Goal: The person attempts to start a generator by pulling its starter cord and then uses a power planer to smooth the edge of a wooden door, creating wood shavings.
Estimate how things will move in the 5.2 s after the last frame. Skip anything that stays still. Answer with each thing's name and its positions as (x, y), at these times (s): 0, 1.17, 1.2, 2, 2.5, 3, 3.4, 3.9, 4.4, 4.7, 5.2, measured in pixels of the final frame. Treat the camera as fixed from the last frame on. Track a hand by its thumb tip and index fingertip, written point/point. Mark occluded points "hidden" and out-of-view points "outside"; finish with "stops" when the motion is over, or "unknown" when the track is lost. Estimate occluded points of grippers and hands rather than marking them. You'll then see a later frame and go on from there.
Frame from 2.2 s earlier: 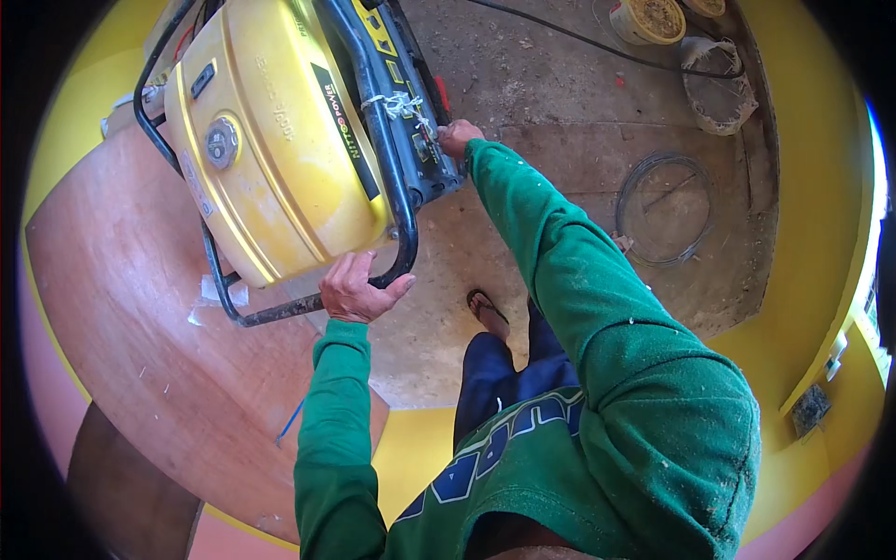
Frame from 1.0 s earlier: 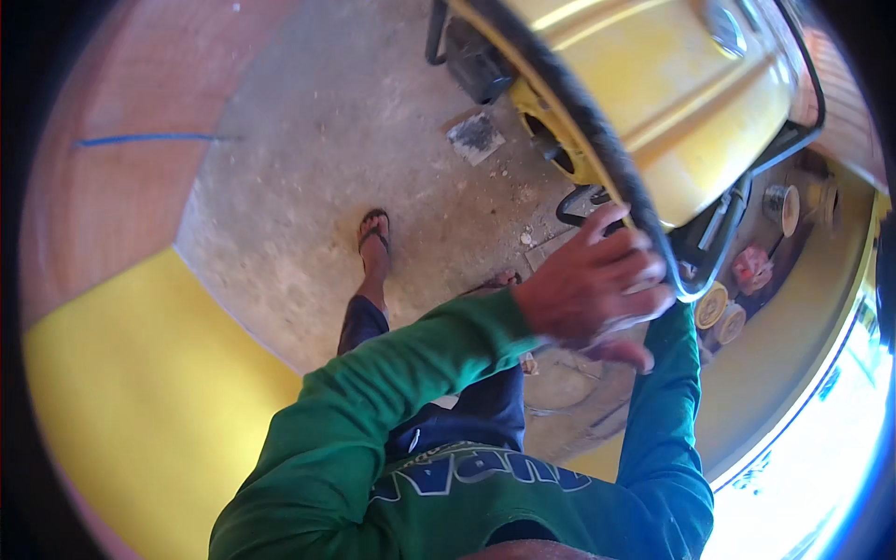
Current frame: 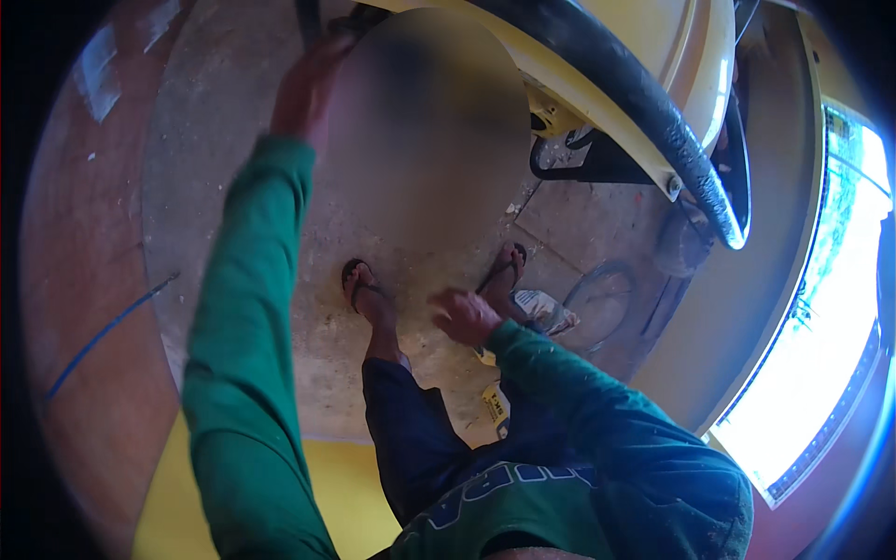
right hand: (435, 313)/(431, 294) (420, 329)/(417, 311) (420, 329)/(416, 311) (416, 323)/(408, 310) (415, 324)/(405, 310) (413, 329)/(402, 315) (417, 329)/(407, 315) (418, 331)/(406, 318) (416, 323)/(403, 314) (409, 328)/(395, 318) (412, 311)/(403, 296)

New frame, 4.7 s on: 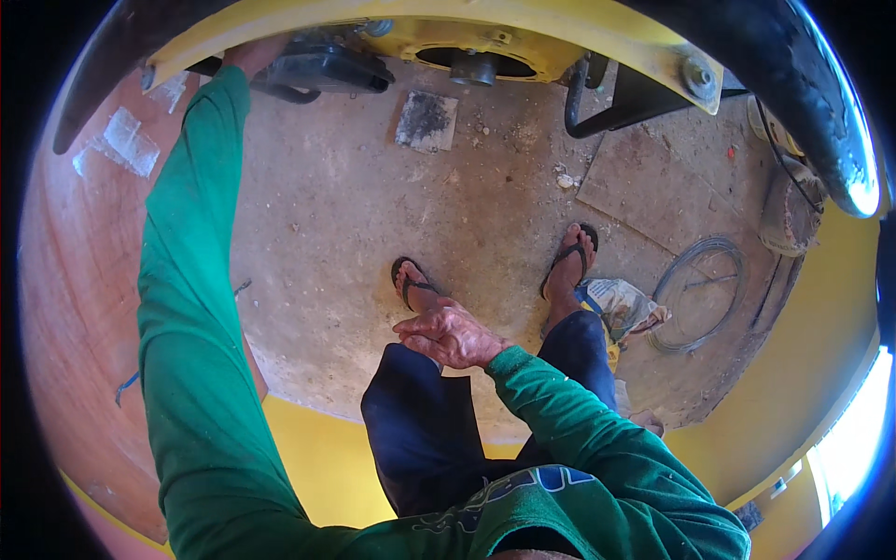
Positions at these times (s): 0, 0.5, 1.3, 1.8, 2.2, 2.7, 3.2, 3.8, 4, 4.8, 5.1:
left hand: (294, 20)/(290, 5) (291, 19)/(283, 16) (386, 430)/(381, 422) (347, 386)/(340, 381) (321, 381)/(314, 373) (309, 381)/(301, 368) stops
right hand: (412, 338)/(403, 326) (416, 319)/(406, 303) (315, 64)/(352, 9) (344, 58)/(391, 14) (394, 16)/(417, 11) (413, 1)/outside outside outside (437, 12)/(463, 4) (400, 32)/(412, 31) (389, 34)/(408, 34)

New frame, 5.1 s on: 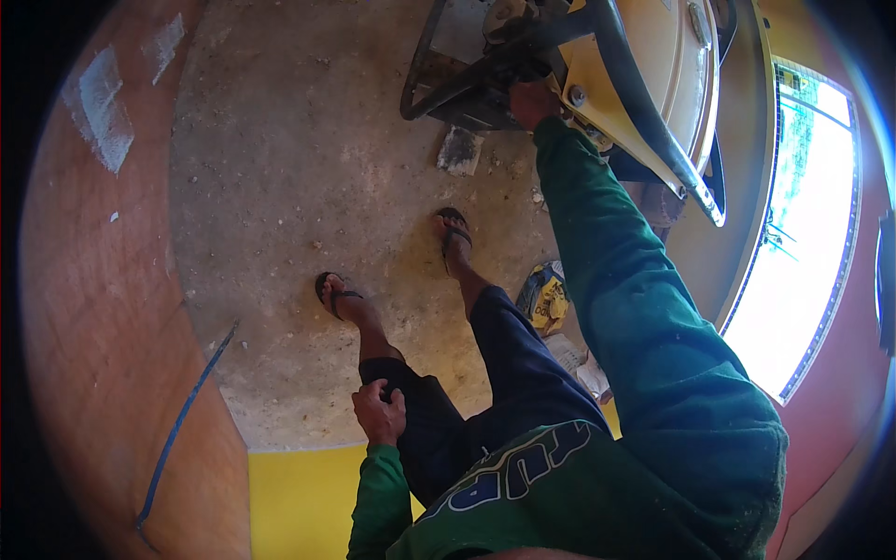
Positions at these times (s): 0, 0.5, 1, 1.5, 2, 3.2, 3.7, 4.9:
left hand: (397, 390)/(384, 380) (398, 390)/(385, 380) (394, 392)/(377, 380) (388, 395)/(371, 380) (375, 373)/(361, 360) (471, 64)/(474, 57) (459, 38)/(459, 34) (408, 11)/(403, 7)
right hand: (515, 95)/(519, 98) (512, 75)/(508, 72) (511, 68)/(523, 71) (513, 79)/(526, 83) (478, 100)/(513, 79) (345, 358)/(346, 336) (335, 349)/(332, 325) (363, 327)/(355, 304)

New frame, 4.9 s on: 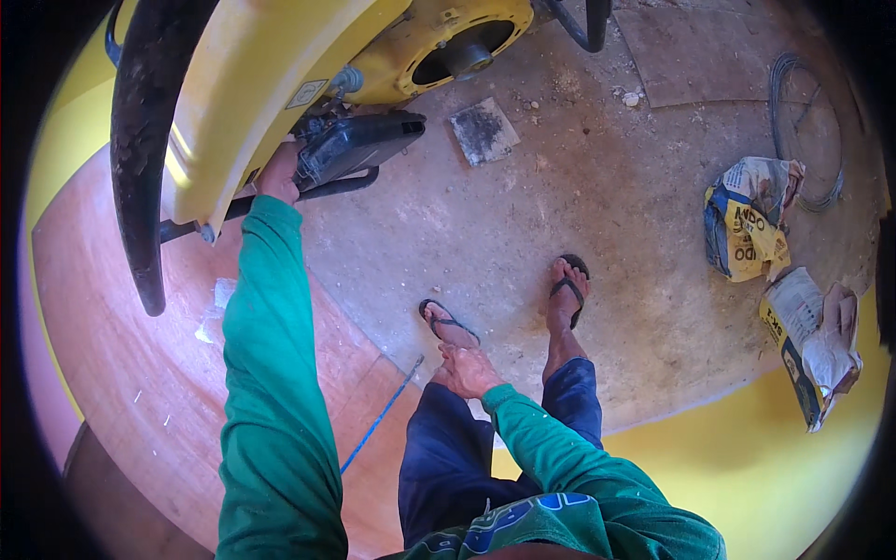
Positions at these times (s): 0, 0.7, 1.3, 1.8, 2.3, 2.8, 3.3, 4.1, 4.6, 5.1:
left hand: (295, 135)/(295, 130) (304, 129)/(303, 127) (302, 131)/(297, 125) (306, 123)/(296, 125) (303, 130)/(281, 138) (285, 137)/(285, 139) (277, 142)/(271, 137) (295, 128)/(293, 133) (292, 144)/(289, 145) (395, 325)/(391, 307)

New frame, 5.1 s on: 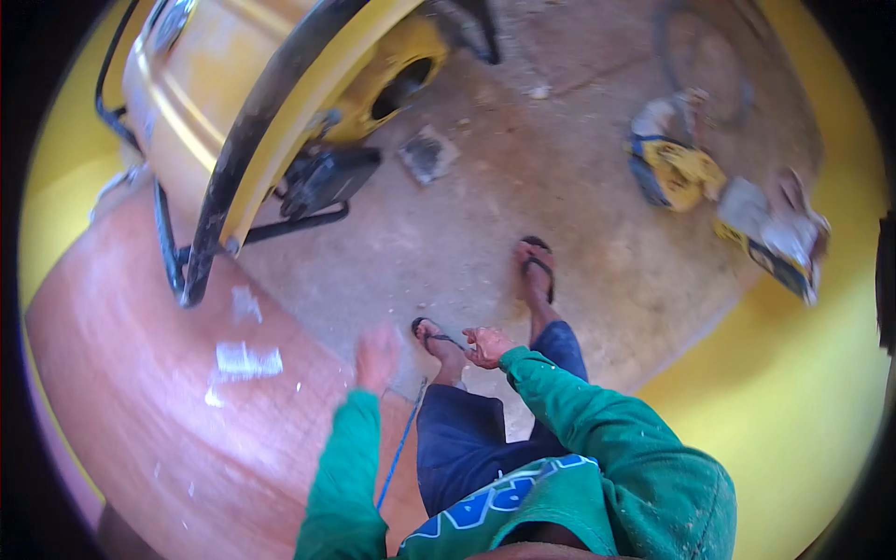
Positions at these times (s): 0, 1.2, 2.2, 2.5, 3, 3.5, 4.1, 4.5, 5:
left hand: (397, 334)/(390, 321) (293, 172)/(274, 173) (284, 152)/(268, 154) (279, 152)/(265, 154) (276, 153)/(263, 157) (276, 155)/(265, 160) (350, 265)/(343, 273) (395, 370)/(393, 364) (465, 152)/(440, 181)
right hand: (476, 348)/(474, 329) (489, 357)/(492, 340) (482, 367)/(482, 350) (479, 368)/(480, 352) (477, 370)/(478, 354) (478, 371)/(478, 357) (502, 355)/(501, 336) (683, 255)/(679, 248) (739, 178)/(740, 184)

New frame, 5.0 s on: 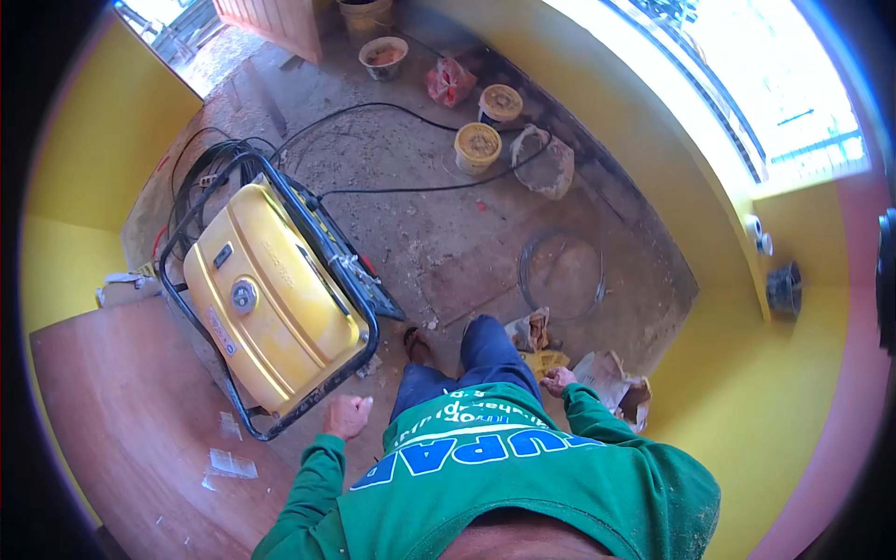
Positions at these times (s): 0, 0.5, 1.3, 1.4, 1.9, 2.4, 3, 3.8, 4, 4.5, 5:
extension cord power strip: (207, 181) (207, 181) (207, 181) (207, 181) (207, 181) (207, 181) (207, 181) (207, 181) (216, 174) (197, 69) (214, 45)
left hand: (370, 401)/(361, 408) (411, 333)/(406, 353) (381, 229)/(379, 237) (372, 205)/(371, 211) (253, 134)/(251, 144) (290, 124)/(291, 133) (278, 129)/(282, 134) (239, 227)/(238, 246) (226, 231)/(233, 245) (213, 115)/(221, 115) (219, 108)/(225, 106)
right hand: (541, 377)/(547, 377) (591, 221)/(594, 223) (536, 186)/(536, 183) (482, 116)/(484, 114) (482, 123)/(488, 124) (315, 43)/(318, 45) (341, 30)/(347, 31) (294, 79)/(298, 80) (320, 33)/(326, 34) (297, 20)/(304, 22) (306, 27)/(311, 31)

